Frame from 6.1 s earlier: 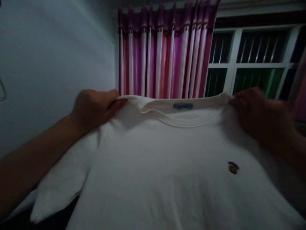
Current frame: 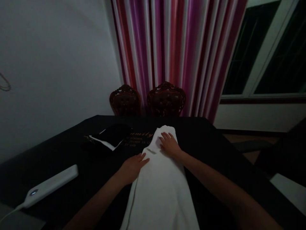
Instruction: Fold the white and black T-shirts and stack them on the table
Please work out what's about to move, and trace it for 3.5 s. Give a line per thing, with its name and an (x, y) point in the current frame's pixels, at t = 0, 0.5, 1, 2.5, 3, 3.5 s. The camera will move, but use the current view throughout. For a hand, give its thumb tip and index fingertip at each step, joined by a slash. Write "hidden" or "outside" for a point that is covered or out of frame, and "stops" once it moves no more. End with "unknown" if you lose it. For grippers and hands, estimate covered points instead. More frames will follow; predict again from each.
white T-shirt with small chest emblem: (160, 185) (163, 191) (168, 200) (216, 161) stops
black T-shirt with Chanel logo: (112, 135) (112, 135) (112, 135) (111, 134) (115, 130) (148, 174)

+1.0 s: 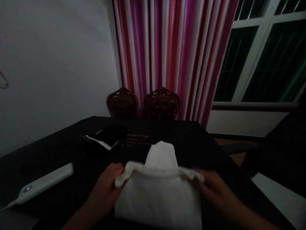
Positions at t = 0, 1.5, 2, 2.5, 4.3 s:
white T-shirt with small chest emblem: (159, 188) (215, 171) stops
black T-shirt with Chanel logo: (109, 135) (107, 134) (112, 130) (142, 169) (159, 158)
left hand: (132, 160)/(131, 162) (114, 142)/(111, 136) (113, 125)/(111, 125) (137, 188)/(143, 176) (79, 70)/(75, 68)

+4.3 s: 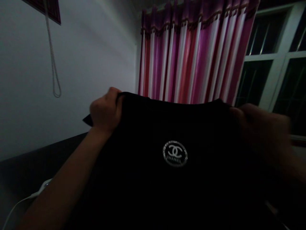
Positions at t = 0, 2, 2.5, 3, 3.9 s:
black T-shirt with Chanel logo: (172, 176) (171, 206) (165, 196) (150, 194) (161, 191)
right hand: (230, 111)/(229, 120) (210, 159)/(210, 158) (162, 143)/(164, 143) (154, 161)/(155, 156) (171, 150)/(170, 148)

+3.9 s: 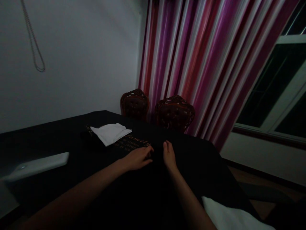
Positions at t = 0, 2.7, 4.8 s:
black T-shirt with Chanel logo: (146, 188) outside hidden
white T-shirt with blue round logo: (111, 133) (111, 133) (131, 183)
left hand: (149, 160)/(152, 152) (229, 220)/(212, 187) (112, 207)/(122, 197)
right hand: (164, 144)/(164, 142) (292, 220)/(275, 198) unknown

